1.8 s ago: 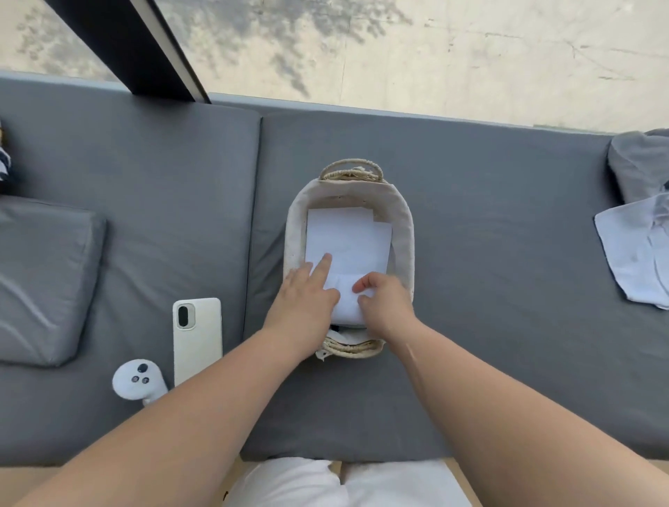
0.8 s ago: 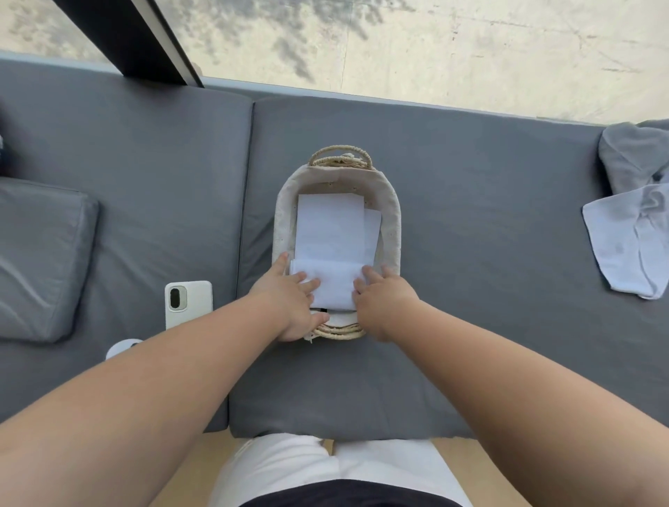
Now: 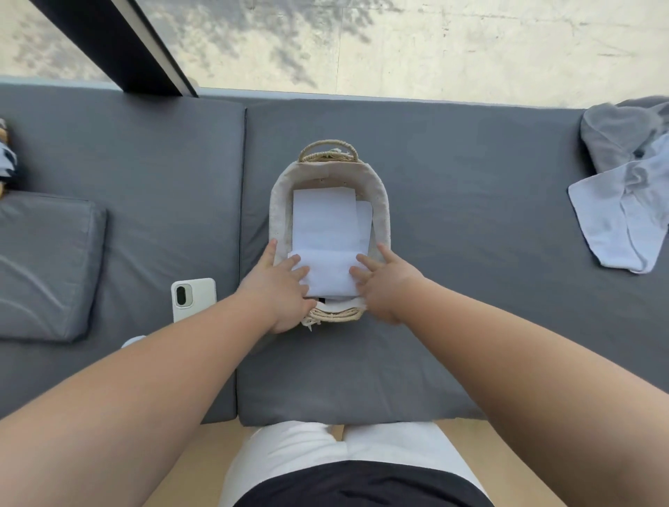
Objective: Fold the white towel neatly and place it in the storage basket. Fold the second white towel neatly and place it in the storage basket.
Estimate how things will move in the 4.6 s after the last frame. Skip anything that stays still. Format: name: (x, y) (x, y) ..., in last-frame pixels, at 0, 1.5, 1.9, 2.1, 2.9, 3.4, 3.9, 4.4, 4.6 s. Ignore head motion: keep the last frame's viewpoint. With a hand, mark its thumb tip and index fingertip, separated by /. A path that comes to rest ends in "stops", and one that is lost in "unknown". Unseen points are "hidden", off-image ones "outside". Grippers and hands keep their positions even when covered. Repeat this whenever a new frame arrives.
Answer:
white towel: (330, 274) (344, 284) stops
white towel: (623, 212) (623, 212) (623, 212) (623, 212) (623, 208) outside outside outside outside
left hand: (316, 297)/(310, 279) outside outside outside outside/(656, 255) outside outside outside outside
right hand: (379, 301)/(356, 280) outside outside outside outside outside outside outside outside

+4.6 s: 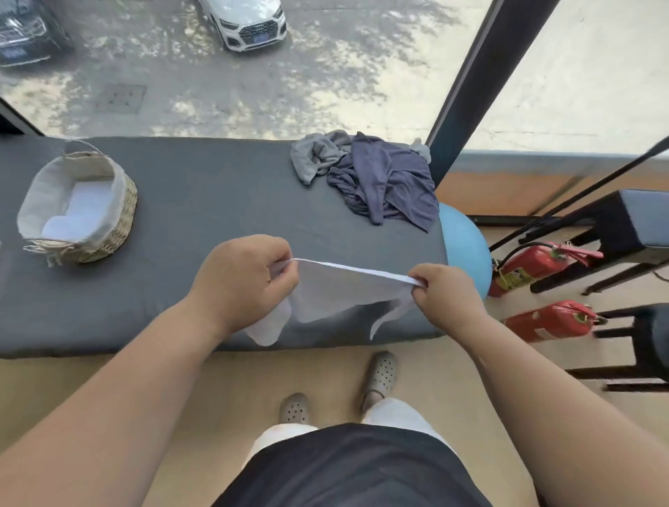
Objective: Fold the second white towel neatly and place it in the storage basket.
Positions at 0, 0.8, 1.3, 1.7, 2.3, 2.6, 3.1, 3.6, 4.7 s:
white towel: (337, 292) (362, 333) (356, 308) (345, 295) (333, 274) (334, 277) (338, 276) (344, 266) (319, 274)
left hand: (290, 261)/(277, 274) (265, 320)/(266, 334) (288, 274)/(286, 285) (287, 241)/(281, 250) (363, 269)/(353, 248) (366, 277)/(356, 254) (353, 269)/(342, 249) (247, 270)/(249, 270) (252, 288)/(237, 280)
right hand: (421, 285)/(415, 290) (472, 313)/(469, 322) (434, 279)/(435, 287) (420, 244)/(424, 252) (385, 265)/(395, 247) (395, 276)/(405, 255) (390, 249)/(402, 231) (284, 246)/(285, 234) (248, 228)/(253, 231)

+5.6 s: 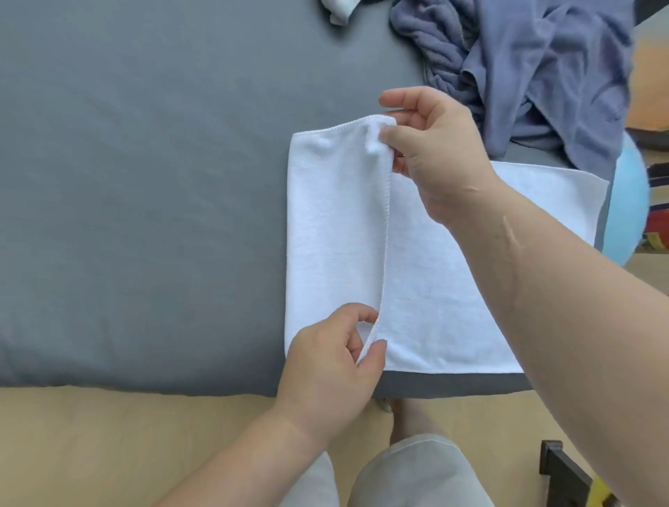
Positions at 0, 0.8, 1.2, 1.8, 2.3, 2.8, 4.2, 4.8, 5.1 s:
white towel: (402, 261) (488, 261) (494, 262) (496, 271) (485, 259) (319, 239) (335, 245) (331, 245) (337, 246)
left hand: (377, 340)/(378, 320) (505, 340)/(502, 303) (563, 335)/(558, 298) (430, 324)/(421, 334) (371, 331)/(358, 348) (193, 323)/(175, 340) (383, 365)/(382, 369) (396, 360)/(398, 357) (407, 370)/(420, 363)
right hand: (387, 137)/(381, 108) (525, 180)/(509, 147) (579, 185)/(561, 154) (458, 227)/(455, 202) (364, 211)/(378, 197) (186, 220)/(195, 153) (420, 168)/(409, 140) (432, 210)/(426, 160) (441, 209)/(436, 165)

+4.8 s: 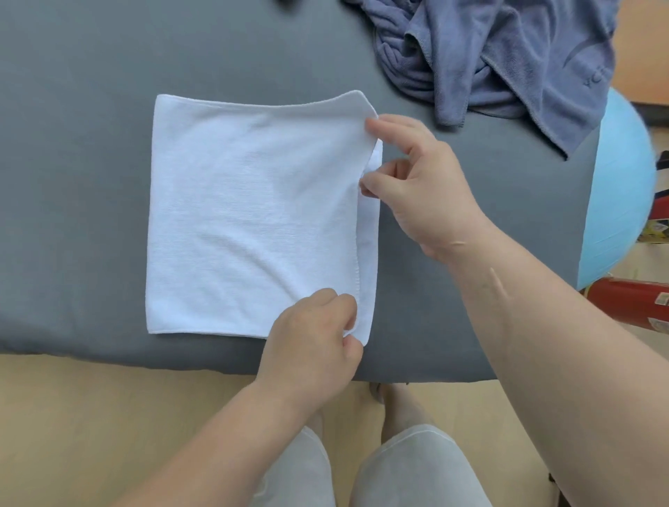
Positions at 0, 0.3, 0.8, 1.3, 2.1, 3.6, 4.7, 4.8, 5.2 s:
white towel: (261, 217) (271, 220) (273, 221) (280, 223) (278, 224) (277, 214) (286, 216) (281, 217) (274, 218)
left hand: (334, 338)/(333, 333) (347, 349)/(354, 340) (335, 290)/(323, 305) (259, 177)/(224, 119) (212, 116)/(215, 103) (163, 255)/(182, 258) (259, 208)/(226, 148) (249, 208)/(224, 150) (186, 184)/(170, 178)
right hand: (370, 181)/(363, 129) (385, 182)/(380, 136) (325, 197)/(332, 149) (303, 185)/(345, 131) (336, 131)/(346, 109) (377, 267)/(357, 267) (317, 204)/(352, 149) (315, 199)/(353, 144) (233, 220)/(285, 165)

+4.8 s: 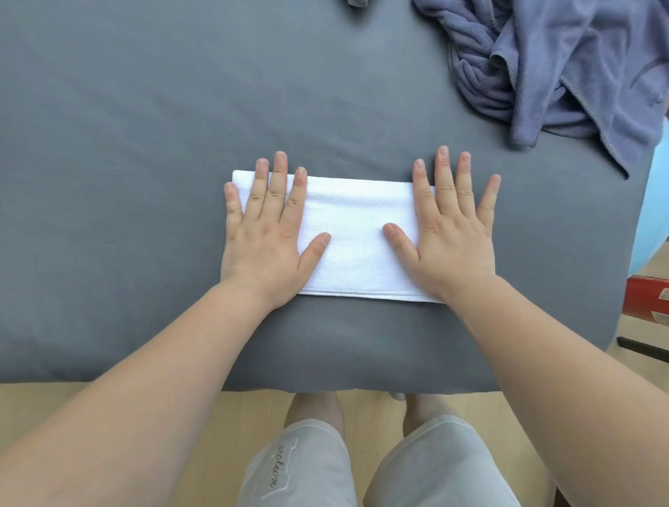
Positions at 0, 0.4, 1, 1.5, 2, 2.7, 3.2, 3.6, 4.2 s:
white towel: (353, 238) (349, 240) (353, 241) (431, 252) (435, 249) (420, 243) (421, 245) (418, 243) (414, 274)
left hand: (324, 230)/(295, 170) (259, 206)/(238, 199) (267, 210)/(265, 208) (436, 206)/(430, 207) (420, 219)/(426, 195) (454, 280)/(410, 196) (468, 275)/(417, 195) (463, 281)/(417, 195) (404, 283)/(380, 191)
right hand: (389, 220)/(425, 163) (308, 243)/(357, 185) (309, 242)/(353, 182) (494, 236)/(467, 216) (458, 254)/(471, 209) (445, 251)/(461, 257) (460, 248)/(471, 259) (417, 251)/(418, 194) (442, 278)/(462, 217)

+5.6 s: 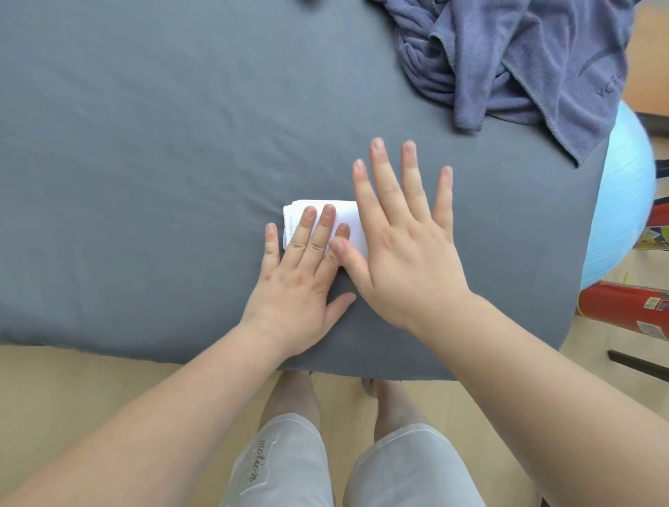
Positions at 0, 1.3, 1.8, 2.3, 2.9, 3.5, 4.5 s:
white towel: (340, 230) (349, 237) (333, 279) hidden hidden hidden outside
left hand: (350, 288)/(338, 224) (356, 205)/(347, 169) (318, 293)/(329, 219) unknown
right hand: (338, 232)/(368, 164) (352, 212)/(361, 170) (352, 277)/(372, 250) unknown

